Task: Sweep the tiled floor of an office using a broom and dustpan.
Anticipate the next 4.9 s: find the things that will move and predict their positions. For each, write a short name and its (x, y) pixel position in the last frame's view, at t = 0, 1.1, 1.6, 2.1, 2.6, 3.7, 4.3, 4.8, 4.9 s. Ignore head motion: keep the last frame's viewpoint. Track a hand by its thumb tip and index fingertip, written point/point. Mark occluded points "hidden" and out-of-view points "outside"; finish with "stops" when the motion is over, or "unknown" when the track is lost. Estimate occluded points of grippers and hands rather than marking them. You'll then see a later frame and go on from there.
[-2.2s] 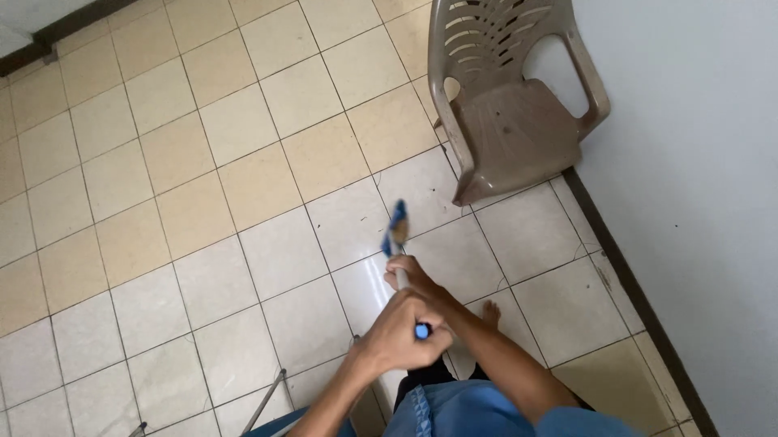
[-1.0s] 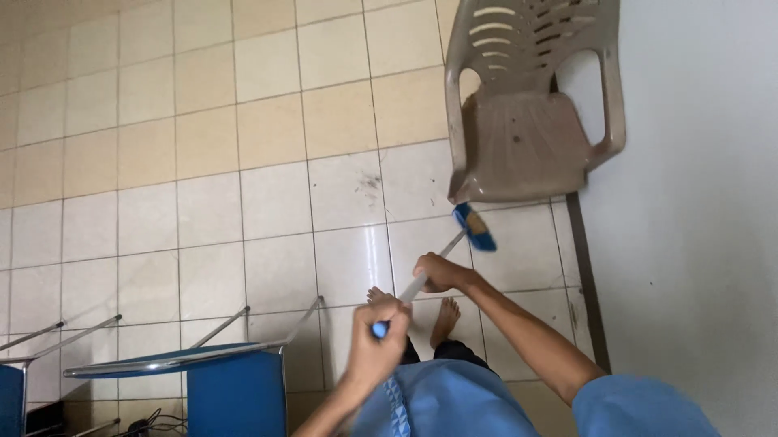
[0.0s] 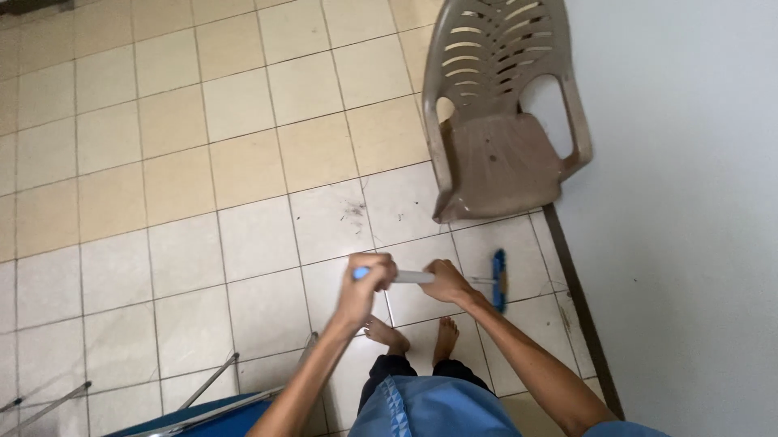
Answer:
broom with blue head and gray handle: (428, 278) (293, 281) (241, 227) (330, 148) (284, 144) (189, 142) (305, 127) (235, 60) (233, 48)
left hand: (385, 273)/(379, 284) (242, 270)/(236, 286) (239, 276)/(229, 282) (267, 131)/(271, 157) (279, 130)/(260, 142) (207, 156)/(189, 161) (247, 105)/(241, 116) (262, 51)/(249, 58) (259, 43)/(244, 50)
right hand: (419, 283)/(426, 291) (290, 283)/(312, 287) (243, 241)/(268, 240) (338, 173)/(349, 175) (292, 176)/(294, 177) (202, 175)/(222, 174) (320, 159)/(321, 155) (236, 95)/(254, 103) (230, 80)/(248, 87)

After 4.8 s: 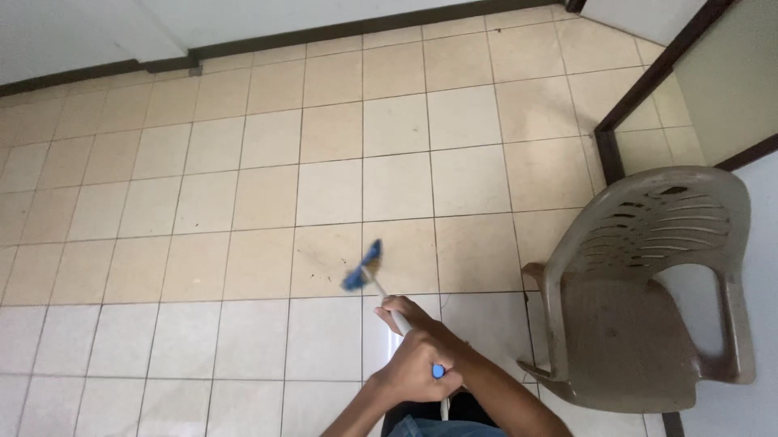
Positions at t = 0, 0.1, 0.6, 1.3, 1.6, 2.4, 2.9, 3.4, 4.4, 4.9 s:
broom with blue head and gray handle: (390, 306) (391, 297) (453, 242) (441, 170) (519, 169) (509, 110) (556, 126) (421, 137) (358, 170) (329, 225)
left hand: (446, 369)/(431, 376) (444, 361)/(426, 367) (425, 239)/(412, 247) (435, 156)/(423, 160) (492, 143)/(487, 152) (568, 65)/(548, 72) (542, 114)/(530, 120) (458, 136)/(452, 146) (408, 187)/(388, 198) (285, 170)/(275, 197)
right hand: (372, 311)/(388, 316) (372, 300)/(387, 303) (425, 243)/(441, 253) (421, 186)/(431, 200) (505, 189)/(506, 189) (474, 153)/(482, 157) (529, 157)/(537, 159) (406, 172)/(421, 170) (358, 192)/(359, 180) (345, 227)/(344, 232)

